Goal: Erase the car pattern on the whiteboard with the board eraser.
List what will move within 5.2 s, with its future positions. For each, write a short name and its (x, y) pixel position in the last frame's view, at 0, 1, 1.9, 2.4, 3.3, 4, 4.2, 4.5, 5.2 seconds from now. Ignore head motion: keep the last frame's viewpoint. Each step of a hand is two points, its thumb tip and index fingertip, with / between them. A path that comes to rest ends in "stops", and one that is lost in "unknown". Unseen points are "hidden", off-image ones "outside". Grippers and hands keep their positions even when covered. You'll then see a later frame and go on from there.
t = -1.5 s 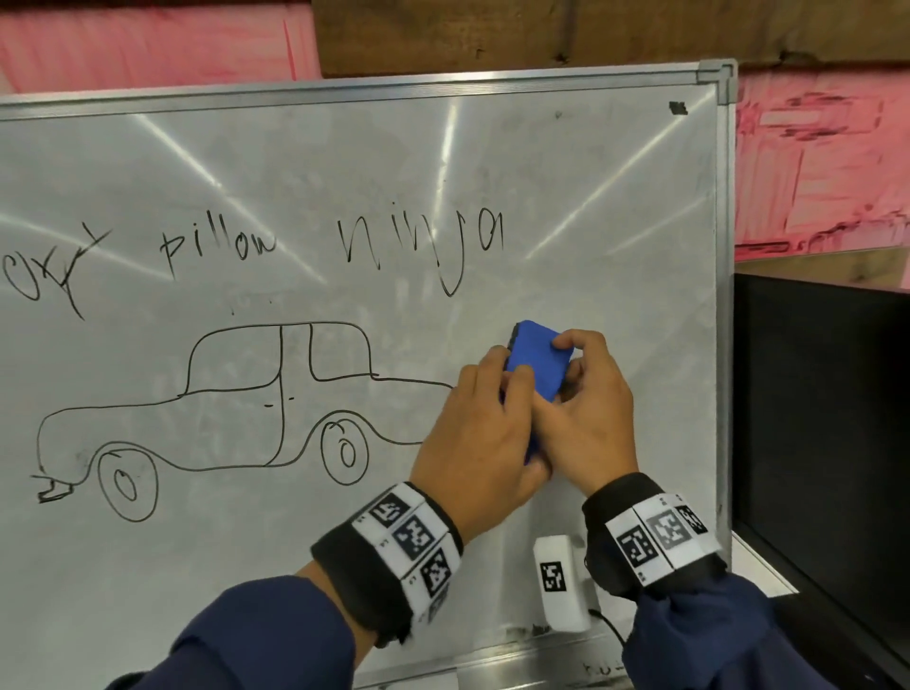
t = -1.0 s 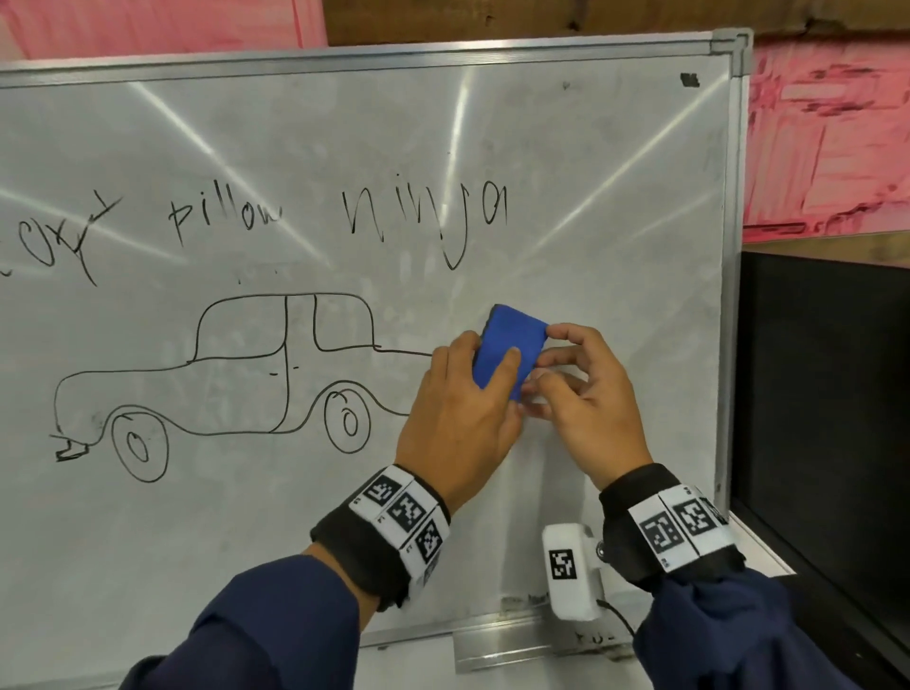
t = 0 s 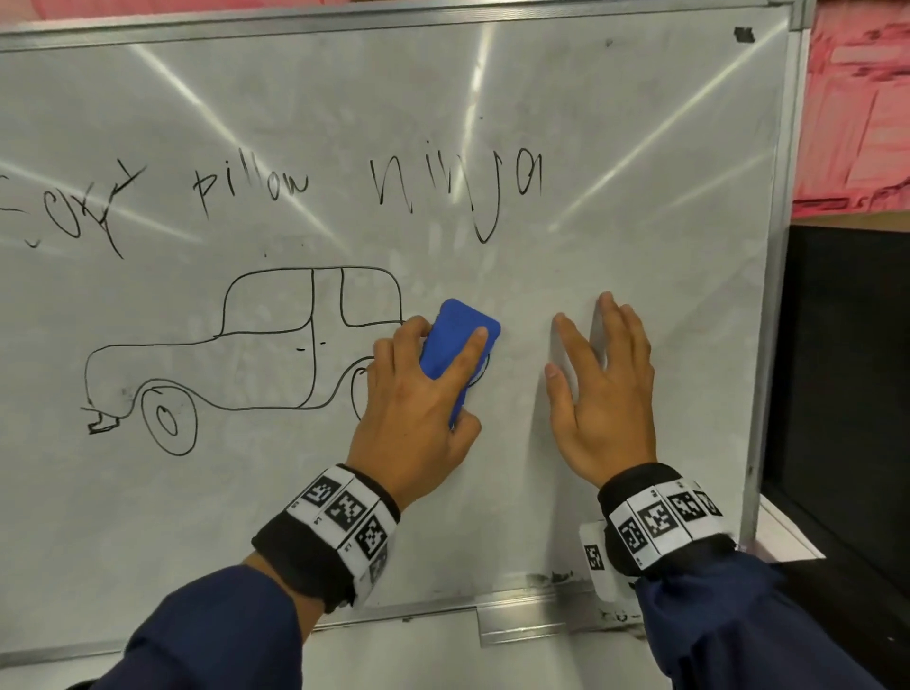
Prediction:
blue board eraser: (455, 356) (456, 357) (457, 387) (445, 372) (467, 433) (438, 395) (433, 398) (413, 428) (382, 451)
left hand: (462, 415)/(471, 334) (457, 420)/(471, 347) (444, 446)/(474, 382) (439, 431)/(462, 361) (490, 488)/(475, 402) (467, 440)/(444, 358) (464, 444)/(440, 361) (441, 473)/(416, 391) (406, 498)/(389, 416)
right hand: (558, 365)/(565, 319) (555, 383)/(566, 328) (505, 493)/(518, 430) (490, 485)/(518, 392) (503, 482)/(544, 399) (513, 473)/(545, 400) (512, 474)/(544, 401) (511, 476)/(543, 402) (501, 475)/(540, 403)

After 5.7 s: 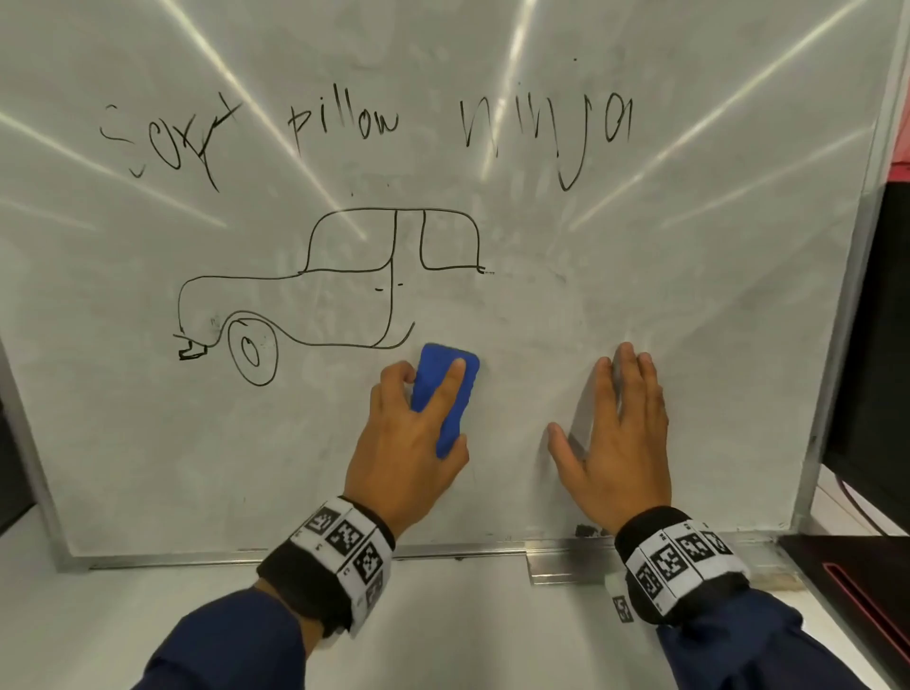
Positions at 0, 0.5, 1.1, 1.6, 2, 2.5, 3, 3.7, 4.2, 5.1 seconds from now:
blue board eraser: (442, 396) (443, 422) (394, 363) (380, 378) (356, 375) (367, 377) (310, 360) (351, 382) (327, 382) (284, 384)
left hand: (461, 440)/(452, 360) (462, 469)/(453, 389) (419, 410)/(398, 328) (404, 424)/(387, 344) (368, 427)/(364, 348) (366, 428)/(378, 356) (331, 410)/(321, 336) (255, 395)/(271, 375) (130, 394)/(83, 363) (168, 396)/(138, 357)
right hand: (555, 425)/(606, 360) (543, 432)/(594, 367) (487, 444)/(516, 377) (432, 435)/(454, 368) (426, 445)/(450, 377) (427, 444)/(449, 379) (383, 437)/(403, 375) (361, 424)/(344, 368) (340, 413)/(322, 364) (299, 410)/(281, 370)

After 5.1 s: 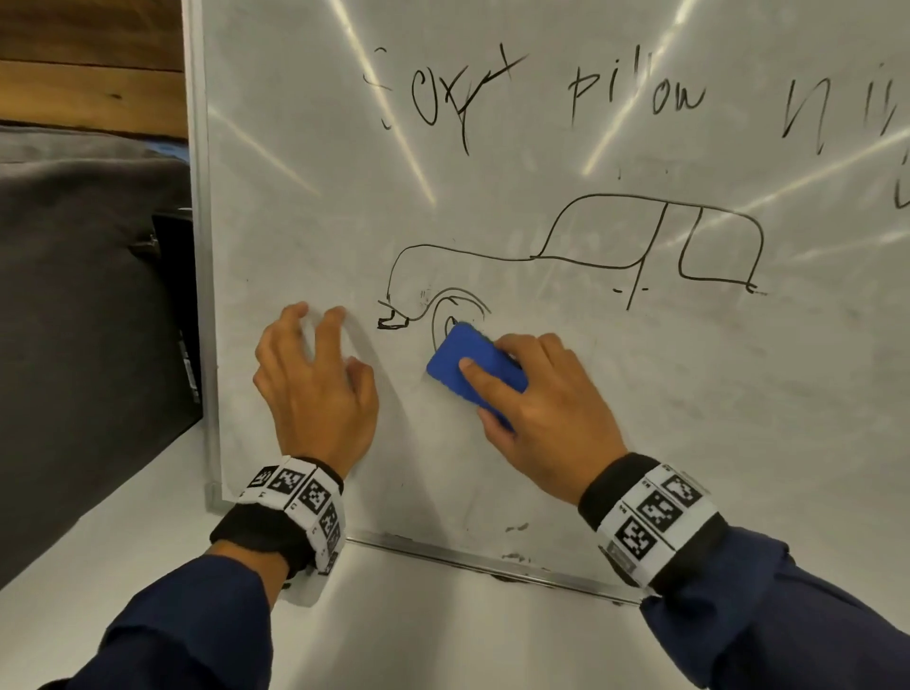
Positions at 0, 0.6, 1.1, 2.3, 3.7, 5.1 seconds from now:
blue board eraser: (481, 373) (478, 377) (465, 324) (415, 363) (399, 323) (396, 302)
left hand: (354, 361)/(337, 315) (331, 316)/(306, 258) (329, 318)/(302, 267) (332, 324)/(305, 273) (356, 358)/(343, 285) (426, 305)/(375, 251)
right hand: (491, 404)/(481, 357) (495, 409)/(474, 366) (478, 361)/(466, 314) (436, 394)/(416, 351) (408, 355)/(397, 309) (586, 438)/(589, 402)

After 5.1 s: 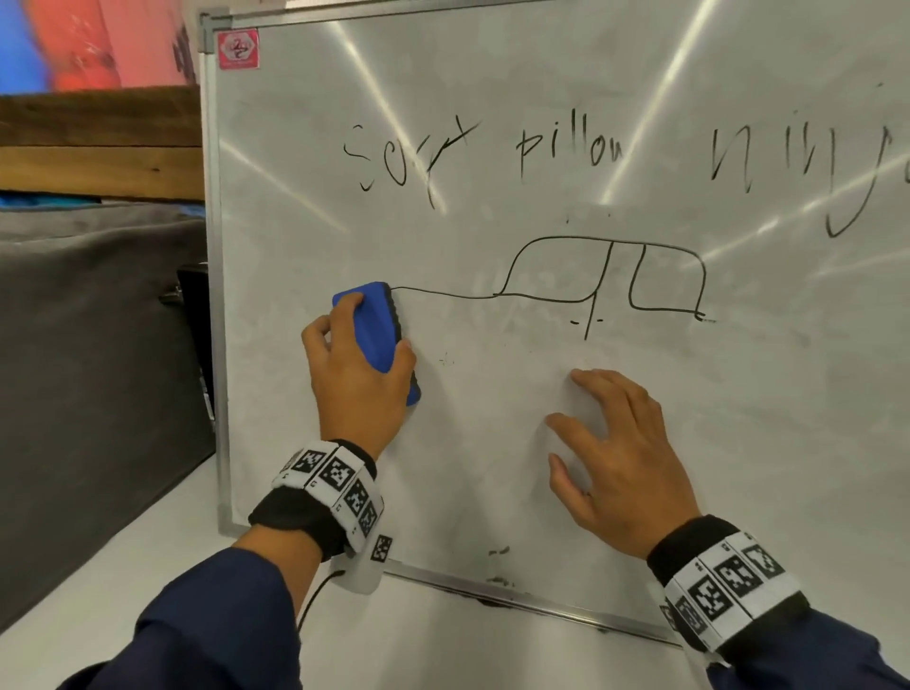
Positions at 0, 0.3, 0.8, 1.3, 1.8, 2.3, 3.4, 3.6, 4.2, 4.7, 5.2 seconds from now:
blue board eraser: (375, 339) (372, 328) (381, 327) (415, 325) (432, 325) (466, 334) (486, 318) (535, 339) (562, 332) (583, 339) (498, 326)
left hand: (403, 341)/(356, 295) (402, 328)/(352, 288) (411, 339)/(367, 286) (438, 349)/(409, 287) (447, 357)/(434, 289) (496, 356)/(462, 290) (514, 341)/(483, 272) (551, 377)/(544, 303) (575, 364)/(566, 290) (593, 378)/(599, 307) (524, 354)/(507, 295)
right hand: (555, 461)/(558, 427) (577, 476)/(578, 442) (594, 470)/(592, 429) (595, 474)/(592, 435) (603, 478)/(601, 437) (604, 484)/(600, 448) (658, 464)/(692, 395) (666, 473)/(695, 401) (677, 491)/(700, 415) (678, 495)/(698, 421) (686, 500)/(697, 427)

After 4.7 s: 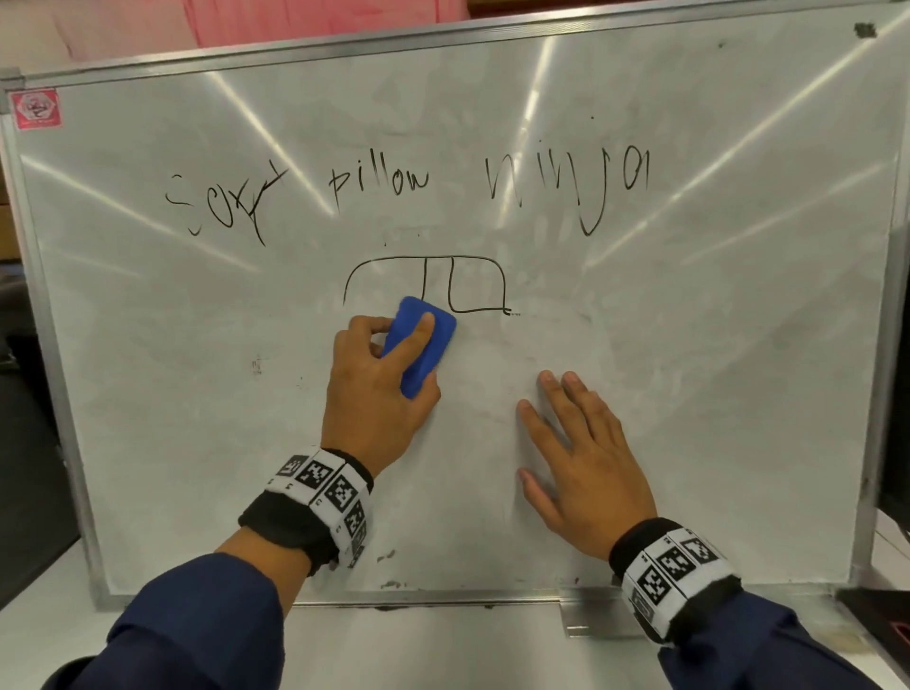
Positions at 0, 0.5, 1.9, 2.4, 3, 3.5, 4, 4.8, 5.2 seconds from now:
blue board eraser: (417, 347) (340, 346) (394, 292) (413, 290) (435, 299) (420, 290) (441, 285) (466, 282) (472, 294)
left hand: (432, 380)/(424, 317) (369, 369)/(343, 318) (412, 320)/(401, 263) (429, 321)/(422, 265) (452, 324)/(432, 265) (447, 311)/(417, 255) (465, 307)/(433, 249) (483, 312)/(469, 250) (482, 329)/(478, 268)
right hand: (524, 469)/(530, 402) (530, 472)/(531, 406) (528, 468)/(529, 414) (529, 471)/(530, 417) (530, 472)/(529, 419) (531, 476)/(530, 421) (536, 479)/(532, 426) (538, 487)/(533, 432) (538, 490)/(533, 434)

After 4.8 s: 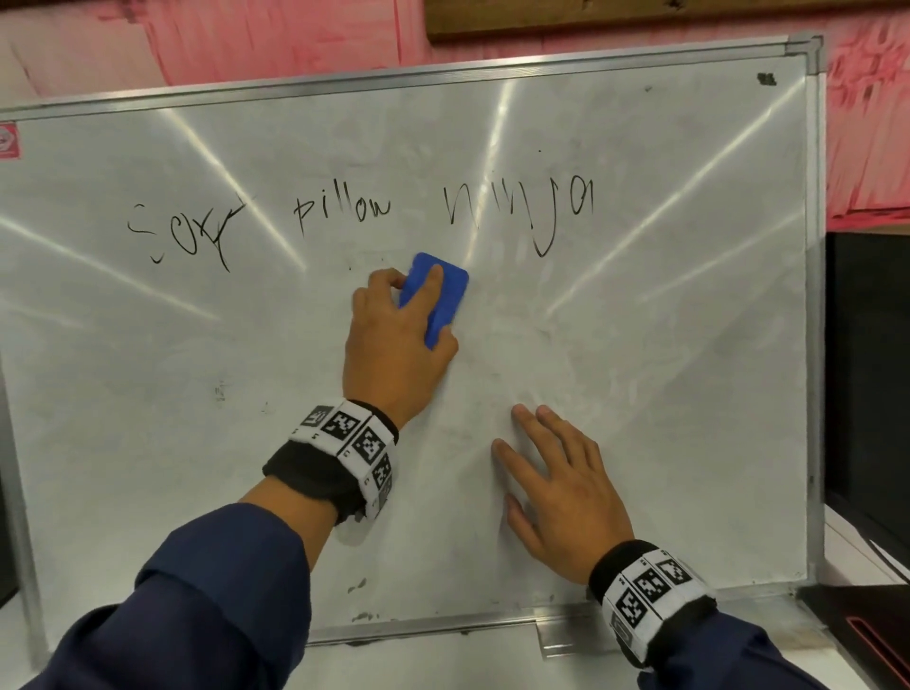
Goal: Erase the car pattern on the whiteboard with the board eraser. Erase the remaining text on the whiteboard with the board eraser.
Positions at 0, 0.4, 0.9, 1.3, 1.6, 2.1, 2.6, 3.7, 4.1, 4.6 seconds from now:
blue board eraser: (431, 302) (437, 314) (499, 342) (556, 381) (576, 331) (570, 294) (570, 272) (582, 237) (574, 213) (524, 223)
left hand: (448, 331)/(433, 271) (448, 347)/(442, 288) (517, 355)/(499, 297) (507, 351)/(517, 324) (473, 382)/(456, 317) (465, 362)/(449, 299) (464, 366)/(448, 302) (462, 355)/(447, 293) (457, 359)/(444, 299) (419, 353)/(398, 281)
right hand: (508, 501)/(502, 446) (508, 504)/(502, 448) (520, 452)/(542, 400) (536, 432)/(561, 365) (559, 378)/(585, 314) (551, 342)/(575, 277) (558, 319)/(573, 256) (562, 275)/(588, 217) (554, 252)/(579, 192) (505, 262)/(528, 204)

